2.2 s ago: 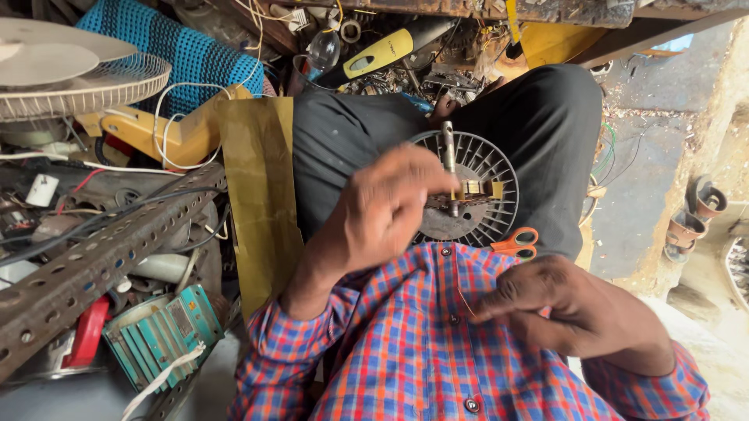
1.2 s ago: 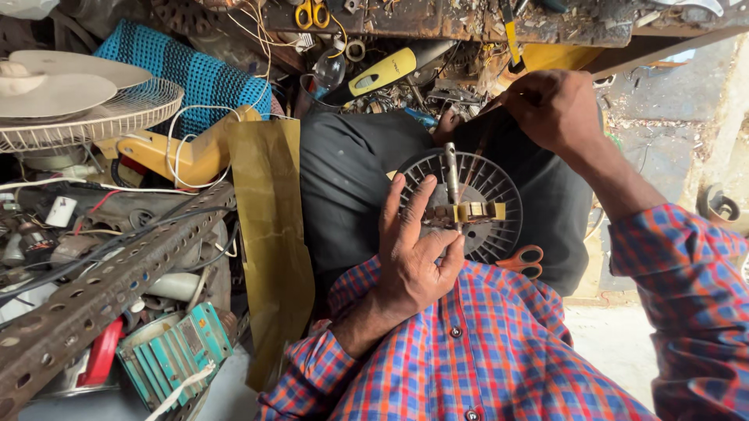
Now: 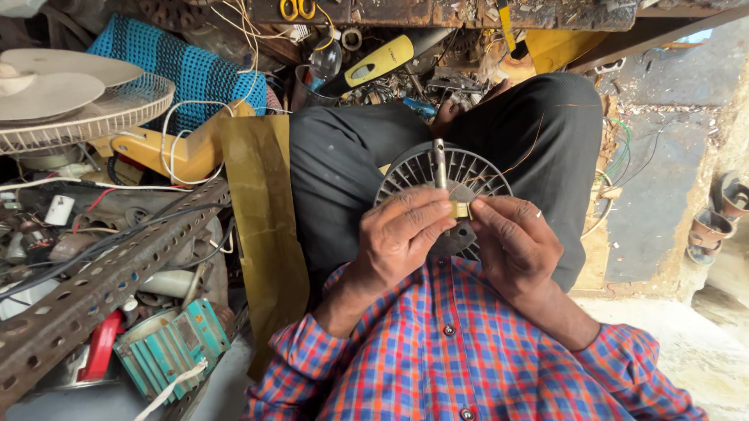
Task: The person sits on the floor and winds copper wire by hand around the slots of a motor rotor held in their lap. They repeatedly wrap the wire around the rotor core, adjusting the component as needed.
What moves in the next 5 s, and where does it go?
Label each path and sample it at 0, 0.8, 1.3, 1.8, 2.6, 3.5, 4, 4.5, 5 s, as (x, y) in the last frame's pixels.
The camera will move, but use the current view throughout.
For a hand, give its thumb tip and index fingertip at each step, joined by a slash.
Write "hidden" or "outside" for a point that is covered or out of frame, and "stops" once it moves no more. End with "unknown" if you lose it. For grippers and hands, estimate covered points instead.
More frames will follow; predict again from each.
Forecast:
thin copper wire: (511, 167) (466, 191) (477, 151) (495, 206) (530, 188) (523, 215) (527, 210) (520, 209) (526, 199)
left hand: (453, 221)/(447, 206) (454, 224)/(453, 210) (472, 165)/(457, 158) (438, 223)/(443, 208) (460, 233)/(458, 224) (473, 242)/(468, 233) (471, 251)/(475, 236) (472, 245)/(482, 221) (460, 219)/(460, 186)
right hand: (475, 216)/(477, 202) (477, 181)/(454, 175) (493, 149)/(483, 145) (527, 215)/(522, 206) (567, 169)/(574, 166) (477, 253)/(484, 225) (469, 256)/(483, 225) (471, 246)/(485, 216) (471, 225)/(483, 201)

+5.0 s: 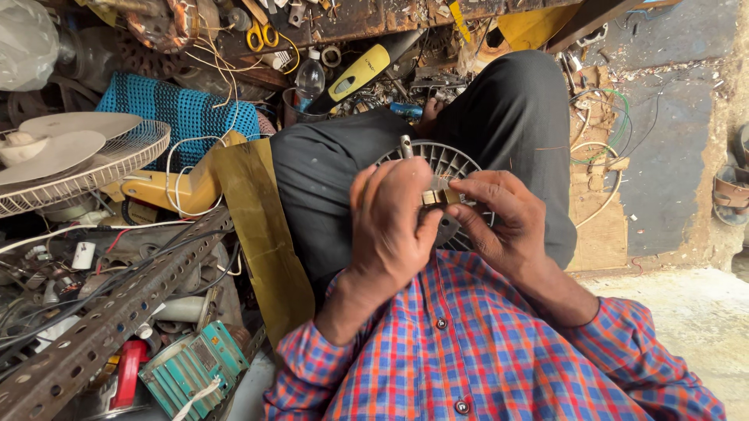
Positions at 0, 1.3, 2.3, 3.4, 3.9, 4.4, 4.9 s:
motor rotor with shaft: (428, 198) (415, 205) (422, 216) (421, 208) (413, 203) stops
thin copper wire: (497, 175) (494, 171) (437, 153) (452, 140) (420, 161) (434, 230) (464, 158)
left hand: (435, 205)/(415, 170) (425, 216)/(413, 200) (433, 177)/(430, 159) (408, 148)/(404, 147) (423, 52)/(410, 41) (418, 171)/(421, 165) (450, 154)/(441, 145)
right hand: (450, 209)/(455, 184) (444, 206)/(445, 192) (446, 143)/(444, 129) (431, 194)/(433, 184) (439, 166)/(427, 159) (495, 287)/(463, 266) (495, 163)/(485, 158)

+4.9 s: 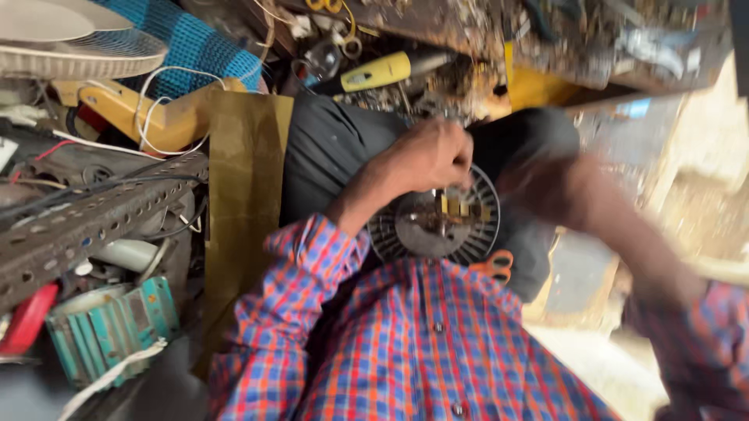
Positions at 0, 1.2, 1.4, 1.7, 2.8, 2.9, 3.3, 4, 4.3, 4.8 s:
thin copper wire: (486, 187) (529, 194) (533, 192) (519, 191) (435, 192) (451, 175) (461, 241) (461, 229) (463, 184) (448, 215)
left hand: (486, 180)/(479, 168) (443, 224)/(433, 161) (443, 222)/(432, 164) (450, 232)/(448, 181) (397, 150)/(397, 137) (428, 151)/(427, 146) (466, 181)/(462, 176) (474, 178)/(468, 169) (441, 196)/(434, 198) (436, 230)/(423, 237)
right hand: (503, 200)/(495, 193) (456, 227)/(461, 204) (454, 229)/(460, 205) (465, 232)/(490, 195) (457, 191)/(437, 190) (464, 187)/(453, 182) (470, 296)/(466, 288) (480, 266)/(486, 262) (479, 159)/(476, 151) (466, 184)/(464, 175)

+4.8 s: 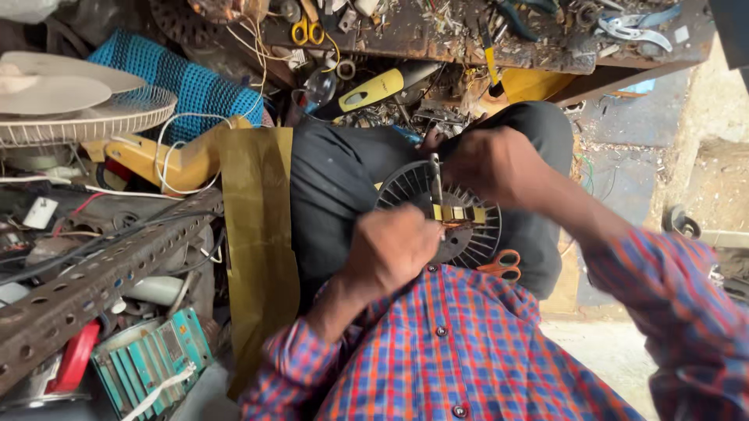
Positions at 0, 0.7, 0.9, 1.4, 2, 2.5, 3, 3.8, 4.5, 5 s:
thin copper wire: (449, 222) (478, 164) (457, 234) (461, 221) (460, 231) (471, 207) (480, 177) (453, 225) (449, 220) (445, 223)
left hand: (439, 238)/(426, 247) (465, 184)/(451, 182) (466, 172)/(465, 166) (471, 183)/(467, 172) (468, 173)/(461, 165) (477, 172)/(467, 161) (478, 174)/(464, 163) (449, 230)/(452, 216) (429, 241)/(423, 241) (437, 249)/(434, 246)
right hand: (464, 190)/(462, 180) (485, 153)/(486, 147) (520, 267)/(515, 260) (499, 253)/(493, 247) (499, 269)/(505, 263) (510, 227)/(512, 218) (497, 186)/(484, 172) (487, 247)/(471, 239) (460, 187)/(450, 177) (471, 217)/(459, 205)

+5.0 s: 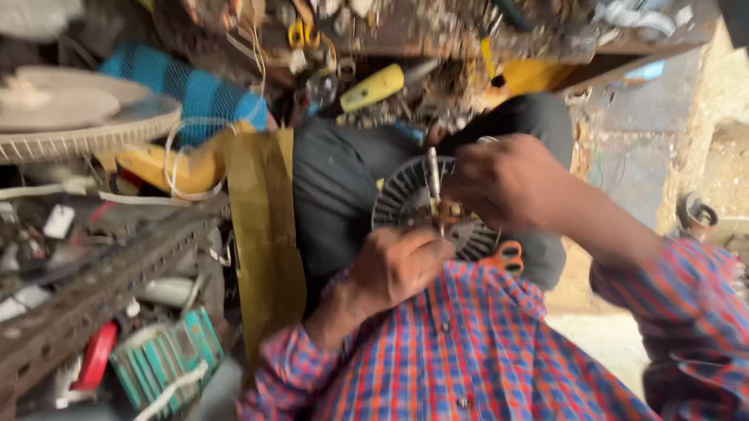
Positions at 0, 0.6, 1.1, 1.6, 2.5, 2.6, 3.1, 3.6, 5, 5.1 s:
thin copper wire: (447, 219) (447, 213) (459, 222) (457, 227) (454, 179) (488, 157) (461, 169) (451, 210) (471, 163) (489, 145)
left hand: (439, 246)/(436, 242) (439, 247)/(438, 237) (441, 196)/(441, 187) (459, 169)/(456, 161) (431, 190)/(425, 189) (480, 167)/(467, 158) (444, 183)/(437, 180) (444, 226)/(432, 228) (444, 184)/(438, 183) (482, 161)/(462, 156)
right hand: (474, 212)/(461, 201) (474, 203)/(462, 199) (482, 258)/(472, 247) (503, 251)/(506, 242) (462, 154)/(462, 145) (492, 143)/(492, 136) (467, 147)/(464, 140) (463, 166)/(462, 158) (480, 144)/(475, 138) (502, 130)/(503, 120)

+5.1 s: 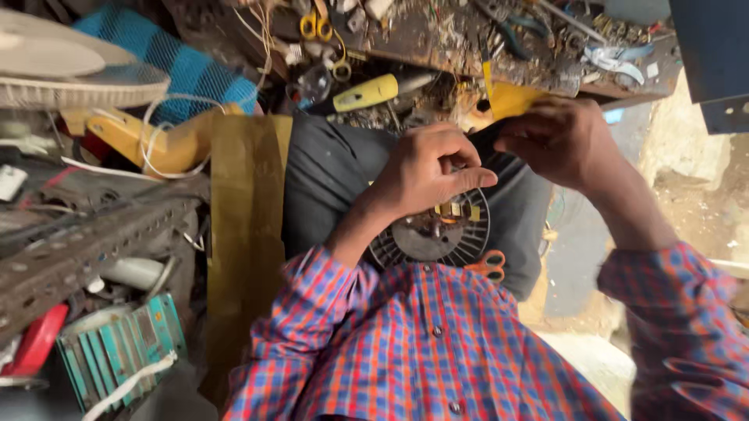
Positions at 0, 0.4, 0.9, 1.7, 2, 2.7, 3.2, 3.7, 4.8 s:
thin copper wire: (487, 161) (449, 248) (466, 201) (449, 225) (478, 168) (461, 210) (472, 171) (452, 189) (442, 219)
left hand: (483, 175)/(463, 168) (447, 192)/(442, 185) (470, 184)/(461, 167) (446, 215)/(443, 196) (469, 185)/(456, 176) (462, 180)/(456, 169) (463, 181)/(451, 172) (436, 183)/(425, 183) (433, 230)/(420, 234)
right hand: (498, 149)/(499, 140) (483, 302)/(463, 285) (492, 218)/(481, 204) (471, 263)/(454, 253) (476, 181)/(472, 175) (495, 227)/(495, 219) (479, 166)/(478, 163) (465, 167)/(460, 158) (454, 197)/(441, 187)

